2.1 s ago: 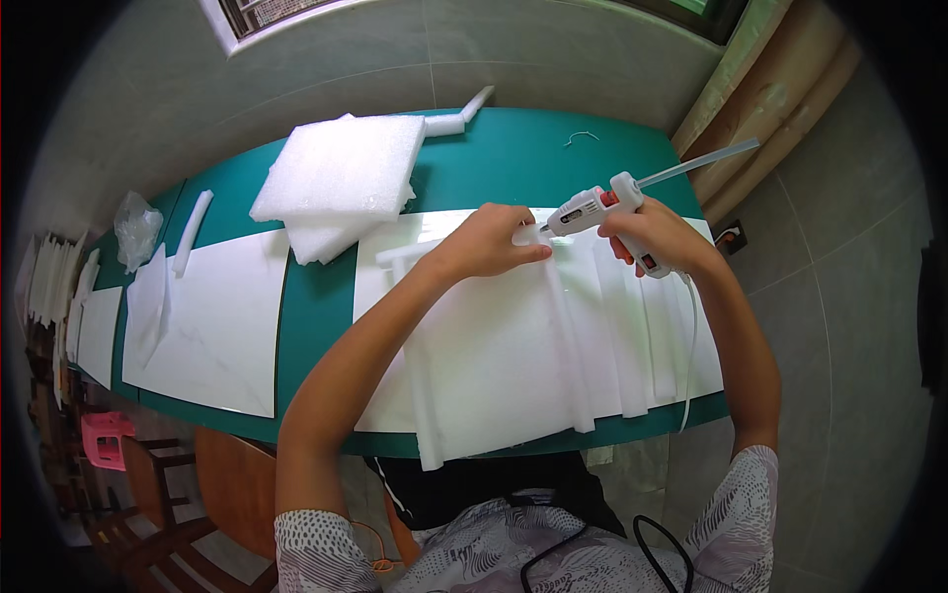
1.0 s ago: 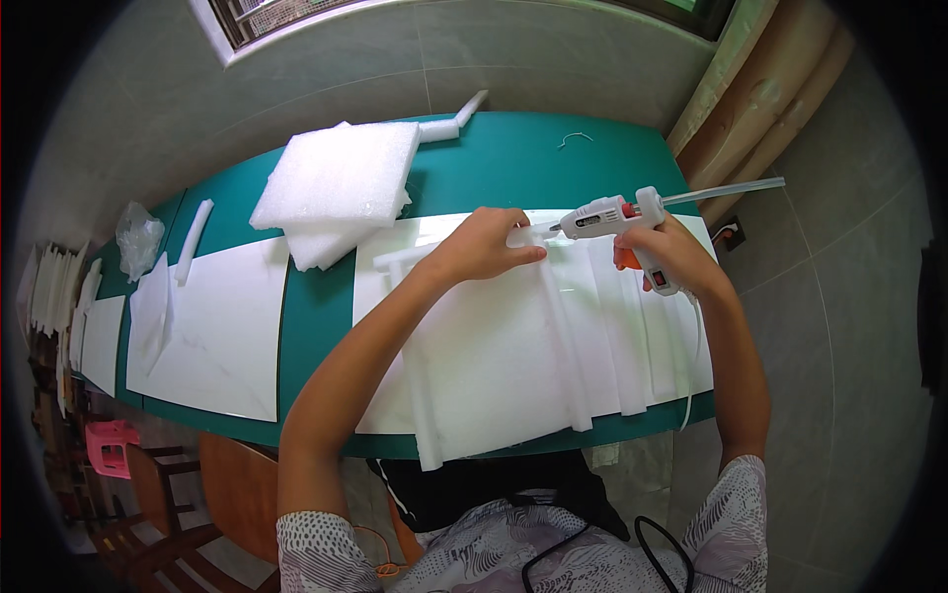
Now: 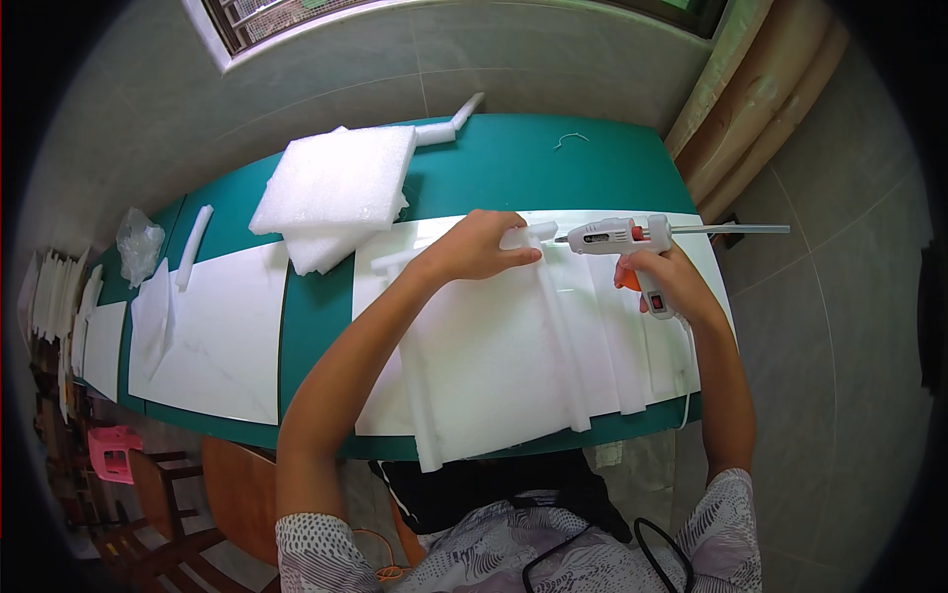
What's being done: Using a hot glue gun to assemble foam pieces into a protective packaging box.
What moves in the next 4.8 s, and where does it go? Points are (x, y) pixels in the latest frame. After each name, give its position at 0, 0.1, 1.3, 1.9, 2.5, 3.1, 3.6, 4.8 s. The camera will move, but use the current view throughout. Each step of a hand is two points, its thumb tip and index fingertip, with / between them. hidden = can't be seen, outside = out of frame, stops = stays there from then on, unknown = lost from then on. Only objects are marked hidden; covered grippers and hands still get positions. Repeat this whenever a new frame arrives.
white hot glue gun: (631, 236) (631, 238) (630, 258) (625, 269) (636, 266) (605, 244) (532, 231) (455, 223)
right hand: (626, 257)/(615, 260) (626, 260)/(615, 262) (619, 279)/(611, 280) (601, 291)/(605, 291) (613, 289)/(612, 282) (581, 279)/(583, 260) (508, 269)/(523, 253) (436, 256)/(457, 244)

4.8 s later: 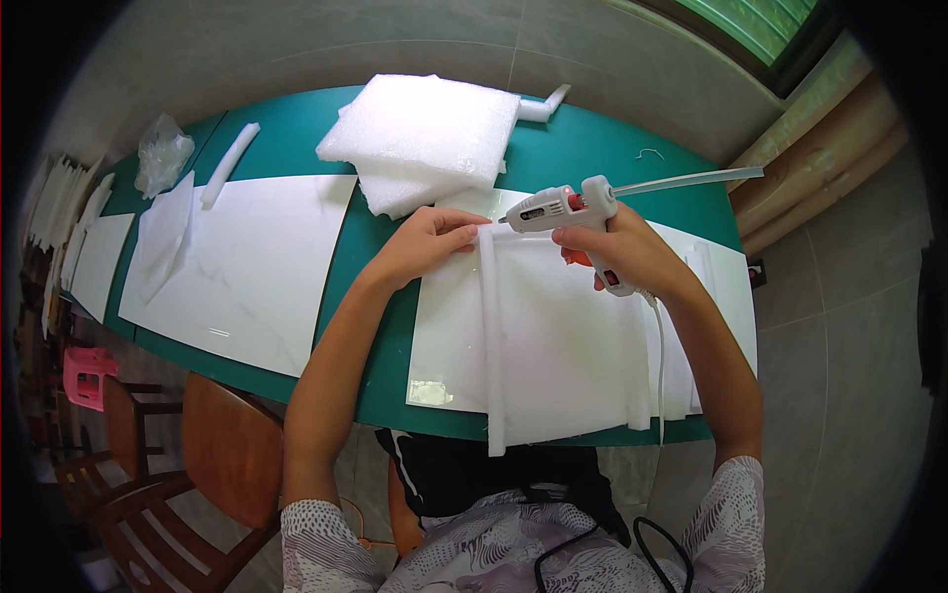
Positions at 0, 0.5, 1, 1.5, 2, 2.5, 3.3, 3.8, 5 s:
white hot glue gun: (572, 208) (561, 206) (556, 197) (555, 190) stops
left hand: (477, 229)/(489, 226) (475, 260)/(489, 226) (472, 246)/(478, 228) stops
right hand: (553, 235)/(560, 228) (549, 236)/(554, 230) (544, 226)/(553, 217) (546, 217)/(557, 214) (546, 217)/(558, 214) (546, 216)/(555, 217) (545, 217)/(556, 218) (546, 218)/(557, 217) (538, 219)/(551, 220)

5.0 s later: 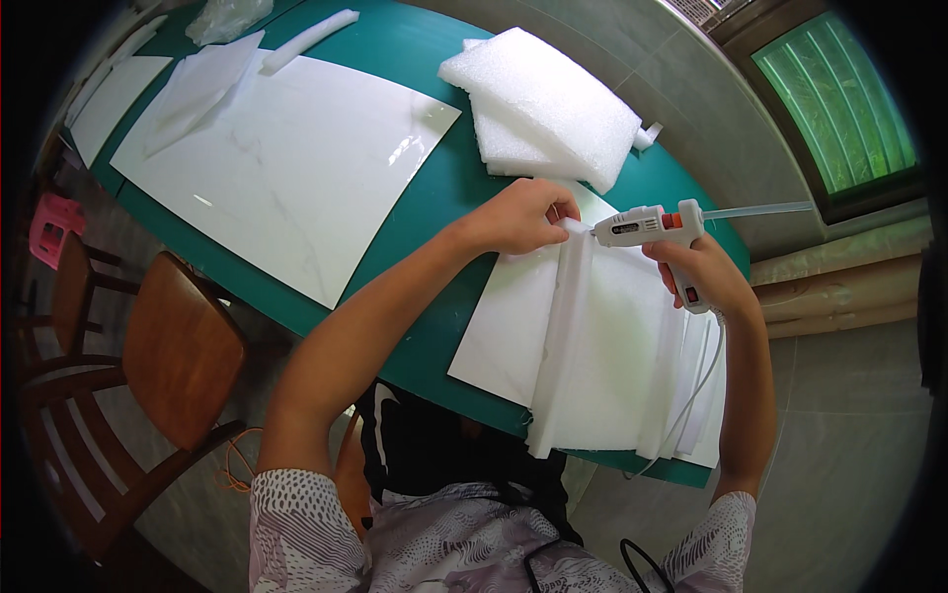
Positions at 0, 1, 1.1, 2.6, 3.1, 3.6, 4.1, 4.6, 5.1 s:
white hot glue gun: (665, 225) (679, 229) (680, 228) (742, 327) (715, 328) (726, 328) (735, 346) stops
left hand: (564, 235)/(569, 222) (579, 240)/(568, 225) (585, 246)/(567, 225) (572, 250)/(556, 223) stops
right hand: (647, 250)/(646, 251) (646, 249)/(646, 245) (645, 249)/(645, 244) (716, 331)/(725, 323) (700, 346)/(707, 333) (714, 322)/(717, 304) (690, 285)/(680, 270) (677, 314)/(672, 271) (665, 323)/(662, 269)

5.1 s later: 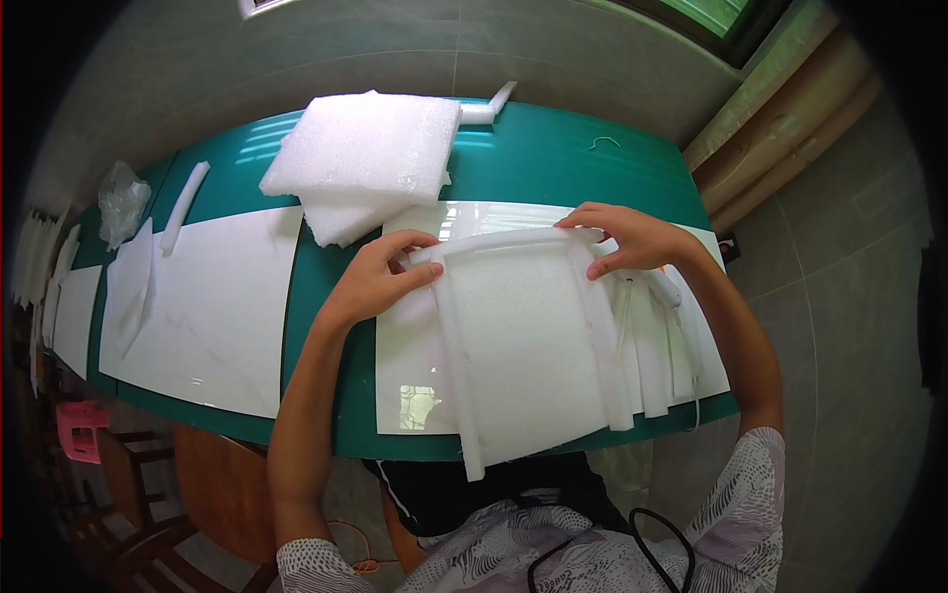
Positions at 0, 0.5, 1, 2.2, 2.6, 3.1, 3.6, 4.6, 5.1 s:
white foam strip: (649, 345) (649, 345) (649, 345) (649, 345) (649, 345) (649, 345) (649, 345) (647, 334) (671, 337)
left hand: (439, 270)/(433, 249) (442, 268)/(442, 245) (443, 270)/(442, 245) (444, 270)/(441, 244) (444, 270)/(441, 246) (431, 242)/(442, 230) (392, 259)/(401, 234) (561, 481)/(580, 466) (545, 436)/(565, 413)
right hand: (585, 280)/(559, 227) (585, 279)/(562, 227) (584, 280)/(563, 227) (579, 276)/(557, 226) (579, 274)/(558, 226) (581, 248)/(567, 207) (685, 257)/(679, 236) (646, 377)/(665, 349) (687, 377)/(693, 347)

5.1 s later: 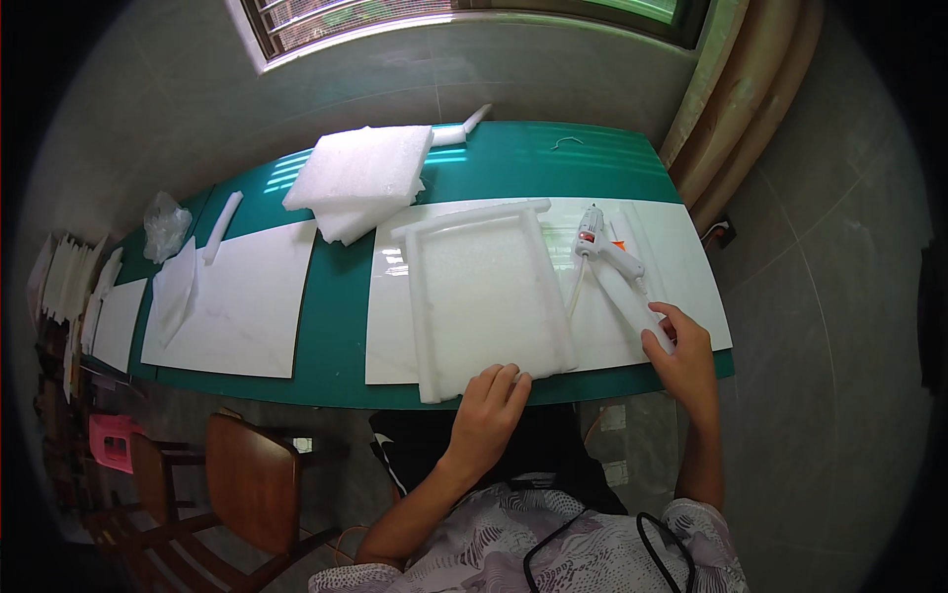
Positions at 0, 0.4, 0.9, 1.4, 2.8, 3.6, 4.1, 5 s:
white hot glue gun: (594, 242) (594, 242) (594, 242) (592, 244) (685, 228) (654, 250) (635, 258) (587, 283)
white foam strip: (633, 304) (626, 315) (612, 331) (612, 331) (636, 279) (505, 398) (500, 387) (506, 394)
left hand: (510, 399)/(525, 374) (514, 397)/(522, 374) (526, 410)/(532, 392) (538, 420)/(548, 404) (622, 343)/(628, 307) (477, 420)/(493, 393) (474, 405)/(484, 378) (475, 411)/(486, 390)
right hand: (650, 337)/(655, 310) (636, 347)/(645, 321) (647, 284)/(652, 270) (605, 269)/(613, 257) (677, 256)/(683, 245) (658, 281)/(661, 263) (645, 292)/(649, 270) (612, 316)/(612, 292)

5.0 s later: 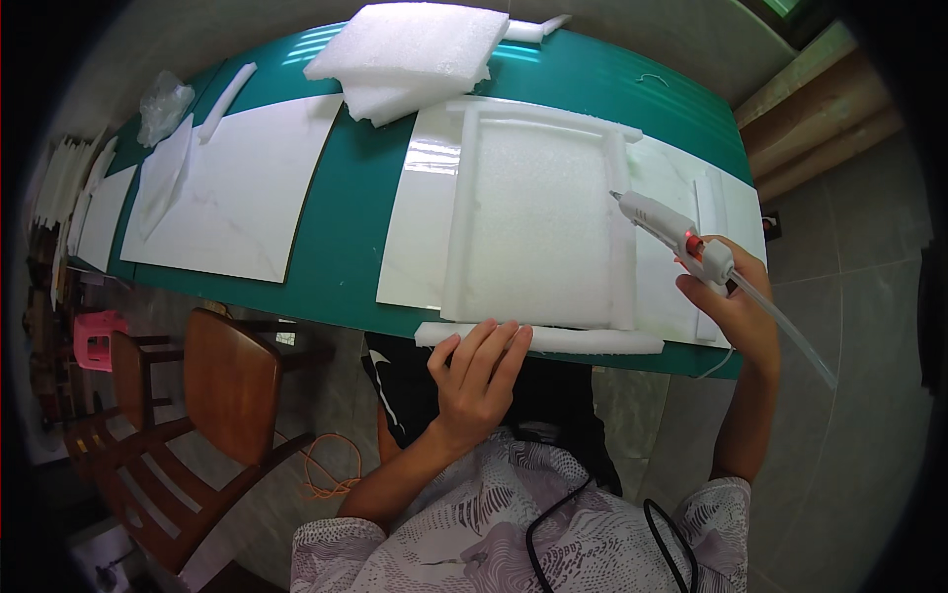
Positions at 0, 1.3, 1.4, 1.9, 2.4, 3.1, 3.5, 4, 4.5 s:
white hot glue gun: (687, 246) (621, 261) (624, 262) (631, 265) (640, 292) (612, 286) (611, 287) (611, 288) (627, 281)
white foam strip: (541, 339) (525, 326) (525, 325) (524, 333) (528, 345) (530, 342) stops
left hand: (500, 352)/(520, 331) (489, 330)/(510, 311) (490, 330)/(511, 309) (490, 334)/(511, 320) (491, 346)/(510, 339) (499, 347)/(516, 339) (501, 345)/(518, 339) (512, 353)/(519, 333) (513, 353)/(518, 331)
right hand: (683, 285)/(685, 257) (643, 303)/(642, 275) (639, 300)/(642, 277) (645, 304)/(644, 278) (651, 325)/(645, 297) (624, 318)/(621, 298) (624, 318)/(614, 298) (623, 318)/(616, 299) (636, 313)/(629, 291)

